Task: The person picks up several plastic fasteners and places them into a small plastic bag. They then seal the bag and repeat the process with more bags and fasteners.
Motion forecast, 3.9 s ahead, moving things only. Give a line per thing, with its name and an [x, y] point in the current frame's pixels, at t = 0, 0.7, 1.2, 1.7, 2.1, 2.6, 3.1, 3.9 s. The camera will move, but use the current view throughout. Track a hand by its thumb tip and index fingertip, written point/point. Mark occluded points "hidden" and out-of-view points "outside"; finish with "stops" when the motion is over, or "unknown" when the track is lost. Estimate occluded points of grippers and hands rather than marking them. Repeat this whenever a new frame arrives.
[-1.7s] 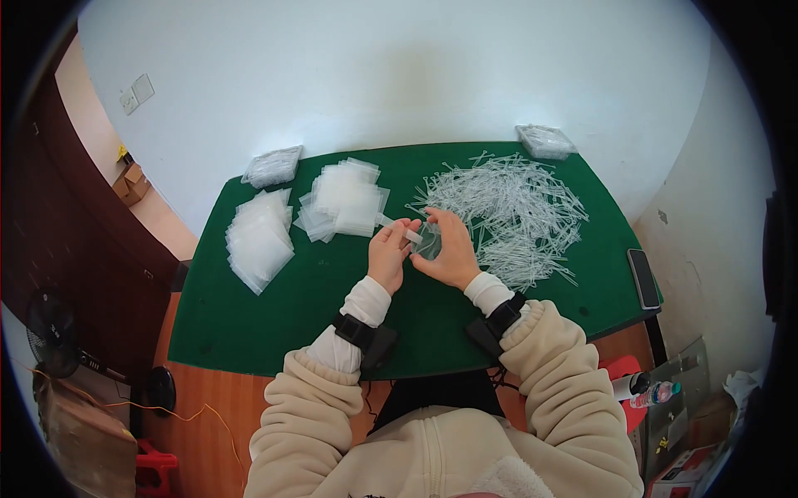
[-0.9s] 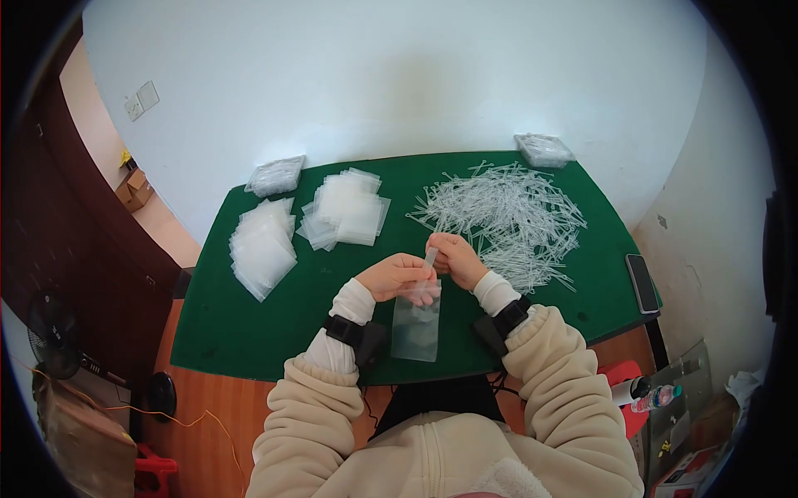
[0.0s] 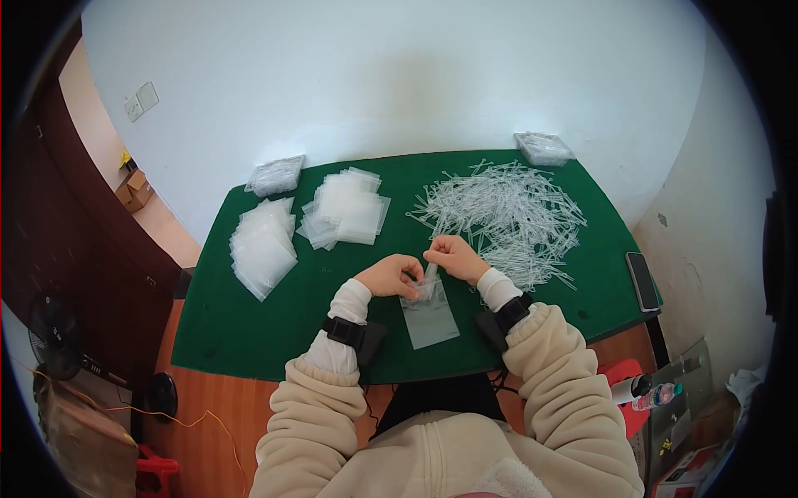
small clear zip bag: [429, 311] [422, 265] [414, 257] [416, 272] [415, 249] [396, 239] [428, 247] [417, 269]
bundle of clear plastic fasteners: [429, 276] [425, 245] [415, 252] [416, 270] [415, 251] [396, 242] [429, 247] [417, 271]
left hand: [418, 288]/[420, 278] [416, 247]/[413, 242] [402, 235]/[398, 233] [409, 241]/[407, 241] [389, 224]/[389, 234] [374, 219]/[377, 226] [409, 237]/[414, 229] [411, 249]/[409, 248]
right hand: [427, 253]/[433, 257] [443, 226]/[433, 233] [426, 250]/[427, 252] [425, 250]/[428, 256] [439, 231]/[442, 243] [454, 221]/[454, 233] [421, 254]/[423, 235] [418, 277]/[415, 269]

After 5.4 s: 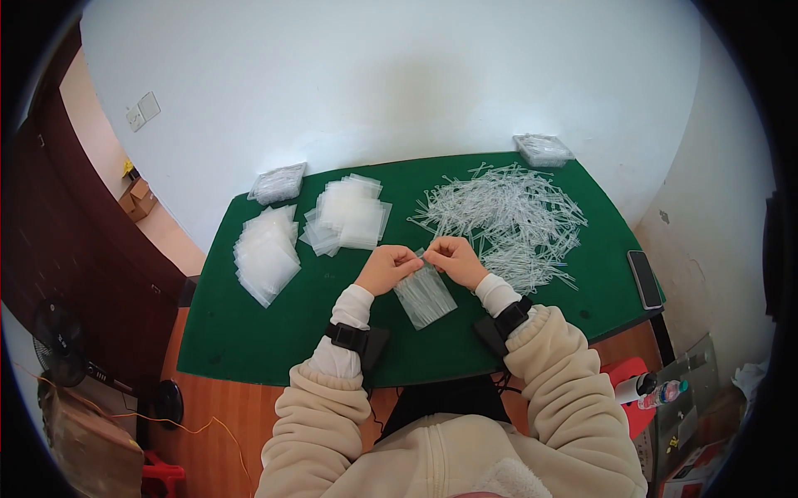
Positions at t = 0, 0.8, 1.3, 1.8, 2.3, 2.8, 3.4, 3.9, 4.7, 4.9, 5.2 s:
small clear zip bag: [423, 293] [430, 276] [435, 289] [428, 287] [439, 259] [448, 284] [426, 302] [435, 285] [431, 294] [428, 305] [431, 294]
bundle of clear plastic fasteners: [424, 296] [431, 283] [436, 293] [430, 293] [440, 265] [450, 287] [427, 306] [437, 292] [433, 300] [430, 309] [431, 300]
left hand: [421, 262]/[416, 267] [409, 258]/[406, 255] [421, 264]/[417, 263] [411, 266]/[408, 263] [403, 259]/[401, 258] [429, 270]/[432, 264] [421, 271]/[416, 277] [413, 265]/[412, 268] [409, 274]/[405, 275] [421, 276]/[417, 274] [415, 271]/[412, 271]
right hand: [427, 256]/[428, 259] [437, 244]/[438, 245] [432, 262]/[433, 260] [438, 258]/[440, 255] [451, 234]/[449, 234] [430, 253]/[423, 252] [425, 261]/[425, 266] [439, 251]/[440, 253] [436, 265]/[437, 264] [429, 271]/[429, 269] [437, 264]/[437, 263]

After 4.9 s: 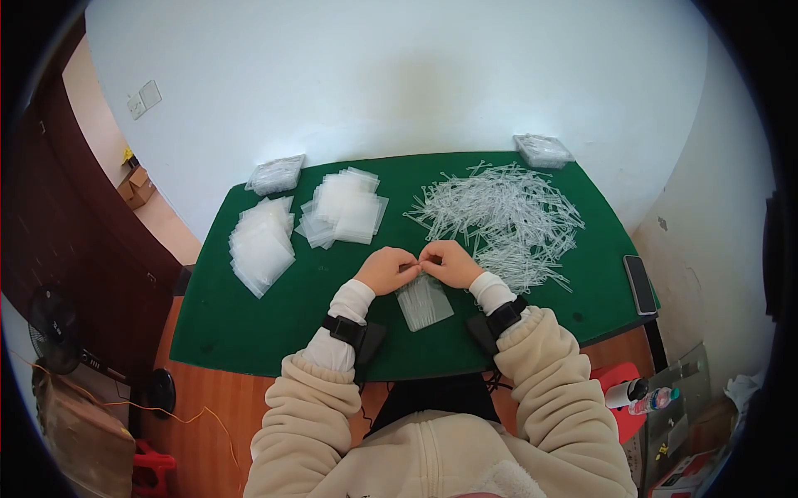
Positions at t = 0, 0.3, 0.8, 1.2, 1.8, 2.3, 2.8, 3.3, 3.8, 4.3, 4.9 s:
small clear zip bag: [423, 299] [429, 288] [446, 262] [440, 288] [424, 293] [424, 294] [428, 289] [429, 288] [429, 298] [427, 281] [425, 284]
bundle of clear plastic fasteners: [424, 303] [425, 294] [446, 266] [440, 291] [424, 297] [424, 298] [429, 293] [429, 293] [431, 301] [431, 284] [429, 286]
left hand: [416, 270]/[412, 268] [410, 265]/[407, 264] [402, 252]/[407, 252] [421, 265]/[427, 255] [416, 268]/[413, 273] [414, 264]/[411, 267] [407, 266]/[403, 264] [407, 266]/[404, 265] [417, 273]/[412, 272] [407, 265]/[403, 263] [418, 264]/[411, 269]
right hand: [424, 265]/[425, 263] [432, 257]/[433, 257] [452, 230]/[449, 239] [423, 245]/[420, 252] [422, 253]/[424, 259] [422, 255]/[425, 259] [427, 259]/[429, 258] [430, 261]/[431, 261] [424, 265]/[424, 265] [433, 247]/[434, 249] [423, 255]/[426, 260]

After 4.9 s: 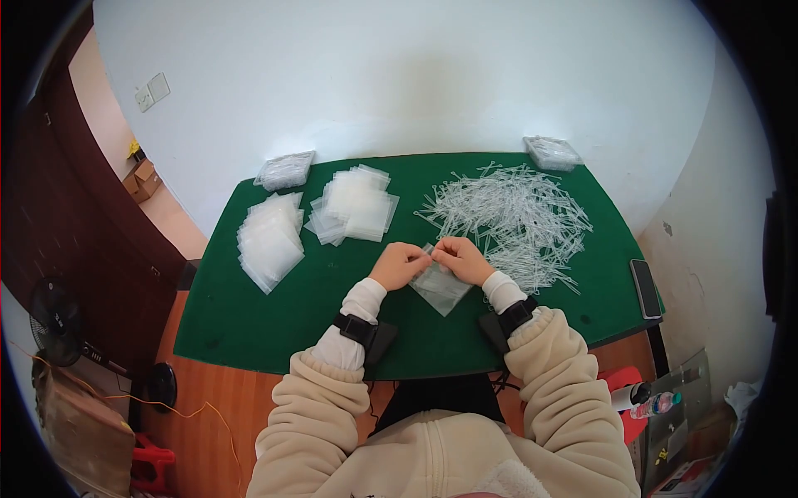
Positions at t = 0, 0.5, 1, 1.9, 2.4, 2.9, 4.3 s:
small clear zip bag: [440, 283] [439, 252] [436, 259] [282, 242] [277, 247] stops
bundle of clear plastic fasteners: [440, 285] [444, 255] [441, 259] [281, 242] hidden hidden hidden
few clear plastic fasteners: hidden hidden hidden hidden [478, 235] [453, 244] [450, 257]
left hand: [430, 263]/[423, 268] [421, 251]/[420, 255] [414, 260]/[411, 263] [282, 267]/[264, 240] [330, 250]/[303, 212] [451, 270]/[448, 240] [449, 254]/[450, 239]
right hand: [435, 254]/[438, 259] [462, 224]/[464, 234] [459, 225]/[465, 234] [485, 240]/[486, 236] [483, 237]/[480, 233] [457, 242]/[459, 231] [451, 241]/[449, 243]

